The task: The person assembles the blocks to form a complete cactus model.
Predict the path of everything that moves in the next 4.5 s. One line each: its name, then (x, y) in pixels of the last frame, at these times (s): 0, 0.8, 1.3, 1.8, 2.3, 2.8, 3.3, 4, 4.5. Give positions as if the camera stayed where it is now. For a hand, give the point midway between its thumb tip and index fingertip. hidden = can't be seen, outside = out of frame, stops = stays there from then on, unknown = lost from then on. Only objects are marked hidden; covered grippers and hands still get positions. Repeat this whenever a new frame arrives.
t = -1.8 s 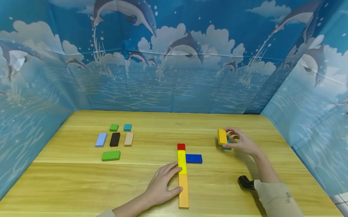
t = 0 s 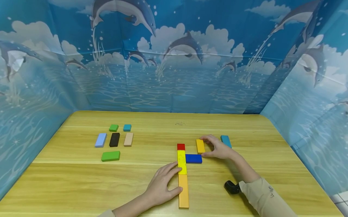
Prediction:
right hand: (206, 146) (206, 144) (205, 145) (205, 145) (205, 144) (223, 134) (232, 139) (232, 141) (228, 138)

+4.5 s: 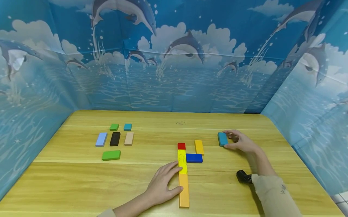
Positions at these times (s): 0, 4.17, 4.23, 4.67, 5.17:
teal rectangular block: (223, 139) (197, 134) stops
right hand: (229, 138) (204, 131) (204, 131) (206, 136) (204, 139)

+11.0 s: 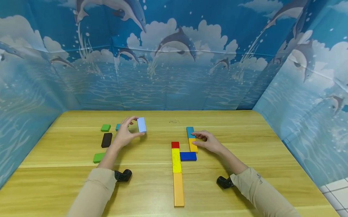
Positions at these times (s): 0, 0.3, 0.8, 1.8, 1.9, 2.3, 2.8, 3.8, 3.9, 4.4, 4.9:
light blue rectangular block: (142, 125) (154, 127) (165, 131) (172, 133) (172, 133) (173, 134) stops
left hand: (147, 125) (159, 127) (171, 131) (176, 132) (175, 131) (176, 131) (178, 133) (178, 133) (178, 133) (178, 133) (171, 125)

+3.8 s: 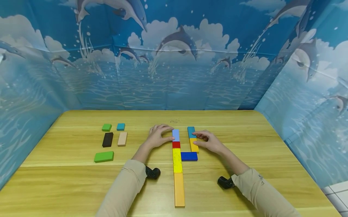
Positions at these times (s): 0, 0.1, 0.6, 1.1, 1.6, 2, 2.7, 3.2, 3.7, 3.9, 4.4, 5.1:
dark brown rectangular block: (108, 140) (108, 140) (108, 140) (108, 140) (108, 140) (108, 140) (108, 140) (108, 140) (108, 140) (108, 140) (107, 140) (115, 133)
left hand: (179, 133) (179, 133) (179, 133) (172, 125) (149, 124) (130, 131) (112, 137) (111, 140) (111, 139) (111, 139) (111, 139) (119, 133)

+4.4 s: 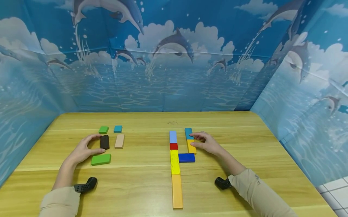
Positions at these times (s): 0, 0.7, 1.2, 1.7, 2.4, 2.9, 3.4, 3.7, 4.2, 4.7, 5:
dark brown rectangular block: (104, 142) (111, 135) (127, 130) (144, 127) (157, 128) (161, 128) (166, 126) (166, 126) (168, 125) (172, 125) (172, 125)
left hand: (108, 141) (116, 135) (131, 130) (148, 128) (160, 128) (165, 127) (170, 126) (170, 125) (171, 123) (175, 123) (176, 123)

